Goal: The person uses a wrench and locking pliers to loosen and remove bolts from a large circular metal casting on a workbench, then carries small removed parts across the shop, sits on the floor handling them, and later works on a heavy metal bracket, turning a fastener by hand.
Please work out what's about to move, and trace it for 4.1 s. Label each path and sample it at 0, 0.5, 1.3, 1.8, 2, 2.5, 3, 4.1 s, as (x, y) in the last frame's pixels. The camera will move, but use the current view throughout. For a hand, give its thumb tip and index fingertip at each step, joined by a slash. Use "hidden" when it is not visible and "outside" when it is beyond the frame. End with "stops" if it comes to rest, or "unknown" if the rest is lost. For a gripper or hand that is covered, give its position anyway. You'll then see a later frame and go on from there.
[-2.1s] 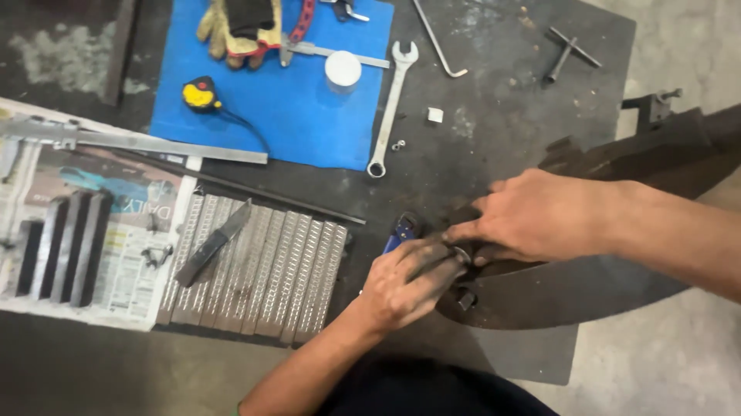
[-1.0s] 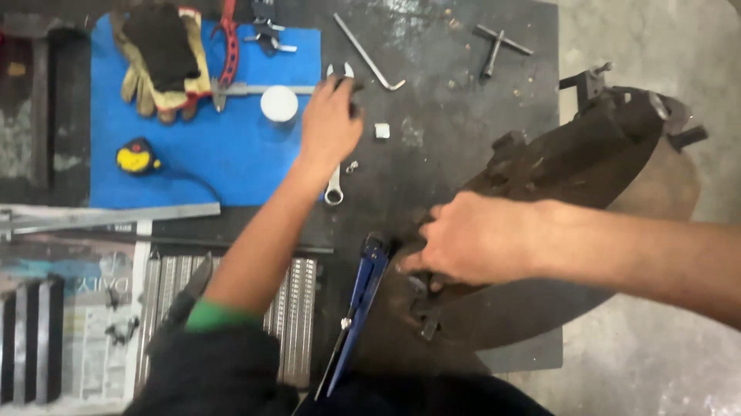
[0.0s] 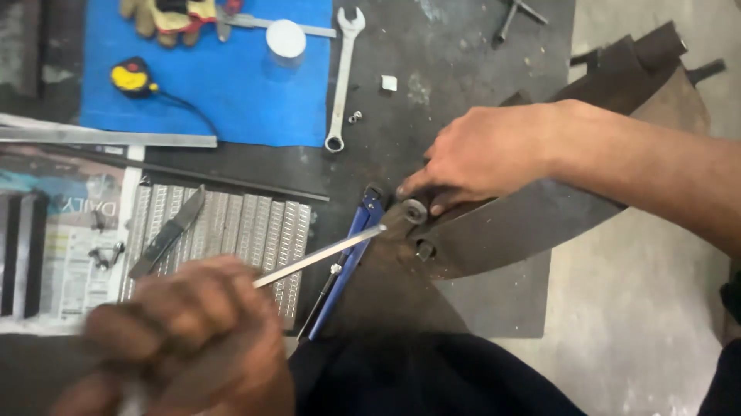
silver L-shaped hex key: (269, 278) (319, 290) (356, 312) (370, 290) (362, 285) (388, 285) (380, 280) (403, 311)
large circular metal casting: (550, 191) (549, 194) (553, 184) (558, 184) (561, 185) (566, 187) (565, 183) (588, 198)
round socket-head bolt: (413, 211) (409, 226) (428, 223) (428, 217) (423, 208) (433, 217) (428, 210) (446, 231)
left hand: (85, 368)/(158, 351) (229, 355)/(255, 336) (320, 346)/(310, 319) (320, 320)/(329, 270) (323, 315)/(316, 258) (362, 292)/(360, 258) (359, 287)/(355, 266) (351, 359)/(380, 257)
right hand: (439, 213)/(399, 195) (434, 217)/(392, 189) (442, 216)/(401, 192) (449, 217)/(408, 192) (451, 218)/(410, 195) (455, 221)/(415, 199) (456, 213)/(413, 193) (443, 236)/(414, 221)

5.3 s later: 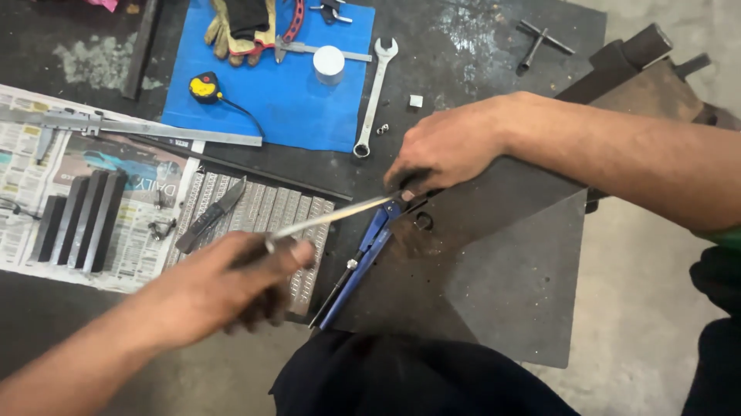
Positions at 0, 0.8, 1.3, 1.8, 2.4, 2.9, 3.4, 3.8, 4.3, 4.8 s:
silver L-shaped hex key: (324, 218) (332, 214) (328, 232) (340, 255) (340, 236) (331, 230) (312, 190) (330, 221) (329, 216) (336, 178)
large circular metal casting: (544, 168) (543, 168) (543, 169) (542, 171) (551, 175) (549, 175) (545, 182) (538, 184) (534, 180) (519, 188)
left hand: (300, 264)/(276, 282) (310, 268)/(337, 214) (270, 267)/(294, 214) (312, 284)/(323, 248) (312, 249)/(324, 267) (292, 220)/(285, 255) (289, 235)/(297, 233) (250, 196)/(290, 198) (279, 188)/(311, 223) (315, 187)/(328, 166)
right hand: (409, 204)/(395, 194) (409, 208)/(391, 194) (411, 211)/(393, 198) (410, 210)/(399, 197) (413, 210)/(402, 197) (408, 209)/(400, 195) (404, 211)/(391, 191) (413, 213)/(391, 193) (436, 206)/(410, 197) (428, 193)/(401, 169)

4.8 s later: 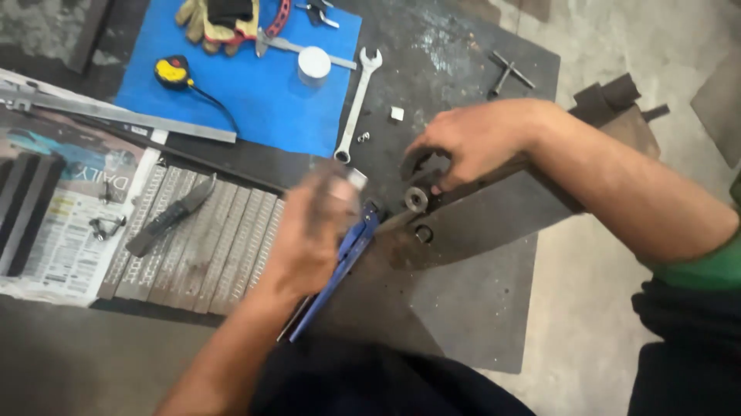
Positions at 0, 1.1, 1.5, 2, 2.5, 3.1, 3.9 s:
silver L-shaped hex key: (350, 180) (396, 201) (367, 239) (351, 246) (341, 238) (339, 220) (373, 179)
large circular metal casting: (527, 179) (518, 159) (514, 149) (515, 140) (519, 124) (524, 146) (551, 179)
round socket-head bolt: (416, 200) (409, 188) (398, 207) (390, 223) (388, 222) (393, 213) (419, 175)
left hand: (336, 192)/(332, 168) (405, 202)/(392, 192) (325, 243)/(334, 255) (302, 215)/(315, 228) (258, 191)/(292, 195) (249, 185)/(281, 172) (359, 190)/(357, 179)
right hand: (440, 189)/(405, 166) (509, 134)/(527, 115) (506, 133)/(517, 120) (488, 156)/(511, 134) (488, 174)/(507, 136) (498, 235)/(502, 153) (505, 239)/(534, 150)

